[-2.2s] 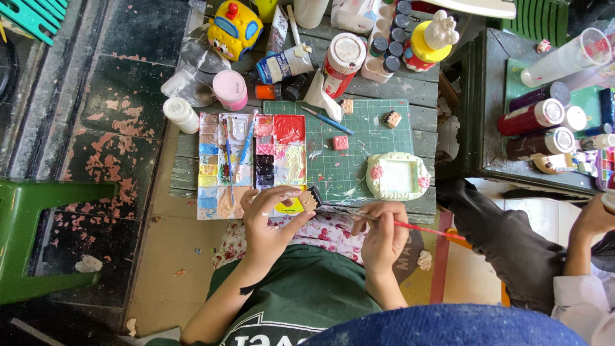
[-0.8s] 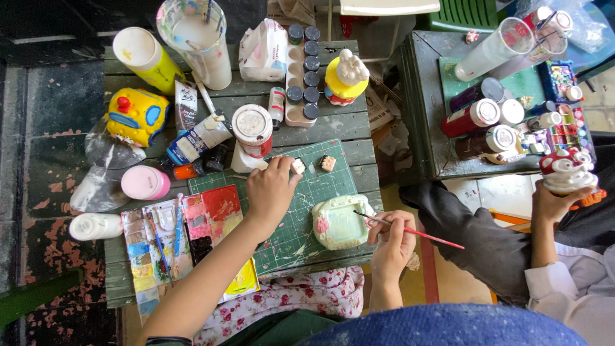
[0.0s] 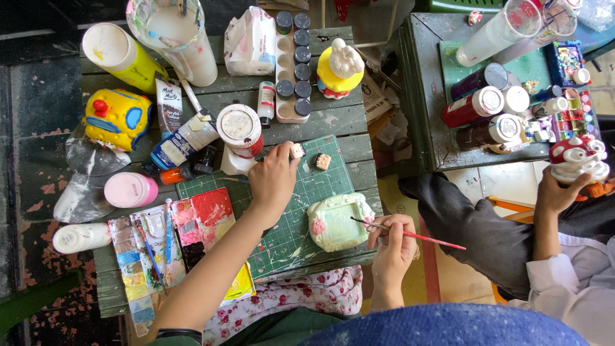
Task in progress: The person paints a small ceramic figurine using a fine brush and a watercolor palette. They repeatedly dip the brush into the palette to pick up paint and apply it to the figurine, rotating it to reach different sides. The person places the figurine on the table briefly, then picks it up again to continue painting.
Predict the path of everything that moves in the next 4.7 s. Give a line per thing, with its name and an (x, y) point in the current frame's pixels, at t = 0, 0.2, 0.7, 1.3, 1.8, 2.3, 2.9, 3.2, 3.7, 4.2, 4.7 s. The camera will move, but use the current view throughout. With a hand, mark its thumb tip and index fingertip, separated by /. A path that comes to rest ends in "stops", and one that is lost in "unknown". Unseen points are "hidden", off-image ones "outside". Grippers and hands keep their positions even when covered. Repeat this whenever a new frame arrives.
red-handled fine paintbrush: (408, 235) (410, 235) (417, 239) (415, 241) (407, 235) (392, 232) (337, 267) (330, 267) (334, 261) (349, 296) (340, 269)
small tan-and-black cube figurine: (262, 166) (262, 166) (262, 166) hidden hidden (262, 202) (245, 275) (255, 281) stops
left hand: (300, 159)/(287, 143) (299, 165)/(289, 143) (319, 163)/(322, 149) (312, 168)/(317, 147) (276, 159)/(278, 146) (251, 201)/(263, 192) (239, 284)/(249, 260) (256, 296)/(252, 257) (257, 299)/(259, 259) (258, 293)/(254, 255) (260, 296)/(250, 261)
right hand: (399, 223)/(389, 224) (400, 224)/(390, 225) (406, 227)/(395, 227) (404, 229)/(394, 230) (396, 225)/(385, 226) (374, 220)/(371, 221) (317, 261)/(314, 262) (307, 265)/(306, 265) (313, 257)/(311, 259) (306, 281)/(307, 275) (311, 267)/(309, 262)

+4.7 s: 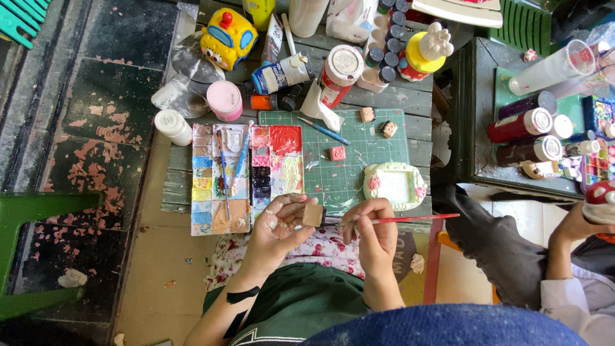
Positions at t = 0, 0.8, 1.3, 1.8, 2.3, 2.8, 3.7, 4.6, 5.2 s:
red-handled fine paintbrush: (394, 220) (388, 215) (394, 205) (405, 233) (411, 231) (410, 231) (384, 225) stops
small tan-and-black cube figurine: (314, 215) (312, 221) (313, 221) (311, 221) (310, 218) (316, 220) (330, 201) stops
left hand: (309, 231)/(304, 199) (307, 237)/(306, 205) (310, 238)/(305, 208) (311, 240)/(301, 214) (311, 232)/(302, 214) (315, 228)/(310, 211) (325, 206)/(321, 194) (327, 207)/(324, 196) (328, 207)/(326, 198)
right hand: (365, 214)/(364, 209) (362, 212)/(360, 207) (373, 199)/(369, 200) (366, 225)/(364, 226) (375, 220)/(373, 218) (384, 221)/(381, 220) (359, 208)/(358, 205) stops

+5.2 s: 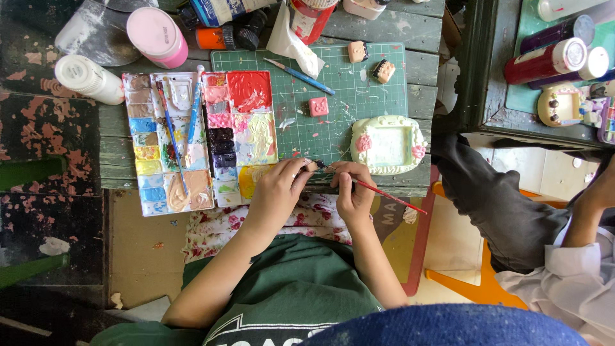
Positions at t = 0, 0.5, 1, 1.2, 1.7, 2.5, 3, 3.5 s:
right hand: (344, 171)/(342, 169) (346, 172)/(343, 170) (348, 172)/(343, 171) (348, 172)/(343, 171) (350, 173)/(344, 171) (357, 173)/(350, 173) (349, 169)/(344, 169) (355, 168)/(349, 170)

